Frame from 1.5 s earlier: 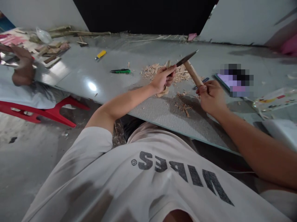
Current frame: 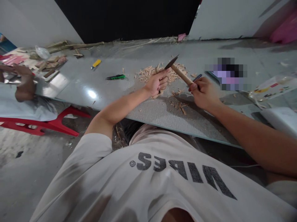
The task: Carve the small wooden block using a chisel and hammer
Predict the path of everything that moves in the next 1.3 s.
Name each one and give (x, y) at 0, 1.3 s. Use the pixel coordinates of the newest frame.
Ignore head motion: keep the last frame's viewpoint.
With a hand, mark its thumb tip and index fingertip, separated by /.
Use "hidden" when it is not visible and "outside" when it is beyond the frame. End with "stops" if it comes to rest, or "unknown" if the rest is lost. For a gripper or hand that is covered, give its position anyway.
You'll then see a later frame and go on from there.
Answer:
hammer with wooden handle: (181, 75) (194, 63)
right hand: (187, 83)/(188, 92) (199, 74)/(196, 85)

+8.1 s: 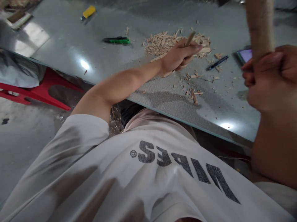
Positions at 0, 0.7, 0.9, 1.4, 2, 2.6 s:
hammer with wooden handle: (261, 22) (239, 38) (246, 39) (257, 39) (219, 44) (221, 43)
slim metal chisel: (185, 51) (190, 48) (189, 48) (185, 41) (175, 40) (176, 41)
left hand: (211, 24)/(185, 57) (219, 24)/(194, 54) (214, 36)/(195, 54) (210, 30)/(189, 49) (199, 10)/(176, 45) (191, 2)/(174, 46)
right hand: (269, 47)/(238, 71) (244, 53)/(228, 76) (250, 54)/(227, 75) (267, 48)/(230, 71) (221, 63)/(213, 77) (225, 60)/(213, 77)

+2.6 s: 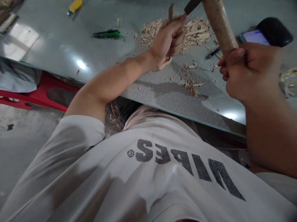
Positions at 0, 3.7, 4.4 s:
hammer with wooden handle: (221, 26) hidden (246, 7)
slim metal chisel: (170, 28) (178, 35) (181, 33)
left hand: outside/(168, 35) (200, 55)/(179, 60) (187, 70)/(174, 72)
right hand: (225, 45)/(213, 66) outside/(251, 44) (243, 35)/(229, 56)

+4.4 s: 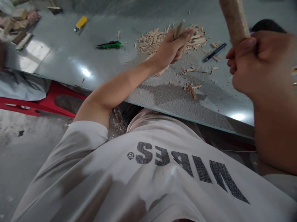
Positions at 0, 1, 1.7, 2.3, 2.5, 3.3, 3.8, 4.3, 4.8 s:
hammer with wooden handle: (234, 15) (229, 22) (219, 28) (213, 30) (212, 31) (217, 27) (213, 29) (224, 26) (238, 21)
slim metal chisel: (174, 42) (176, 41) (172, 36) (169, 38) (172, 39) stops
left hand: (183, 74)/(171, 76) (176, 9)/(177, 43) (161, 5)/(175, 31) (171, 3)/(173, 37) (172, 8)/(175, 39) (182, 7)/(173, 43) (177, 2)/(174, 42) outside/(173, 41) (189, 25)/(173, 46)
right hand: (234, 39)/(224, 59) (229, 44)/(222, 62) (227, 50)/(215, 63) (222, 53)/(215, 65) (220, 54)/(216, 65) (226, 45)/(217, 62) (223, 45)/(213, 62) (273, 11)/(227, 50) (235, 40)/(224, 57)

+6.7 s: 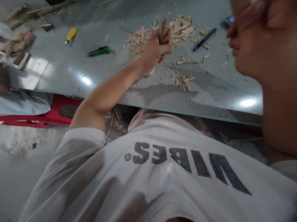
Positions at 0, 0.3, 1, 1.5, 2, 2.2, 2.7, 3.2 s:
hammer with wooden handle: (238, 5) (223, 10) (218, 11) (201, 17) (230, 10) (220, 10) (198, 14) (196, 15)
slim metal chisel: (160, 40) (160, 40) (160, 41) (162, 41) (159, 39) (155, 31) (156, 35) (158, 38)
left hand: outside/(173, 24) (175, 21)/(158, 40) (173, 45)/(160, 46) (172, 16)/(162, 38) (172, 35)/(159, 42) (167, 30)/(155, 32) (171, 27)/(154, 38) (173, 26)/(157, 43)
right hand: outside/(223, 36) (224, 19)/(216, 45) (230, 15)/(213, 43) (211, 39)/(210, 55) (232, 16)/(211, 43) (226, 27)/(212, 46) (208, 40)/(207, 53) (208, 41)/(208, 54)

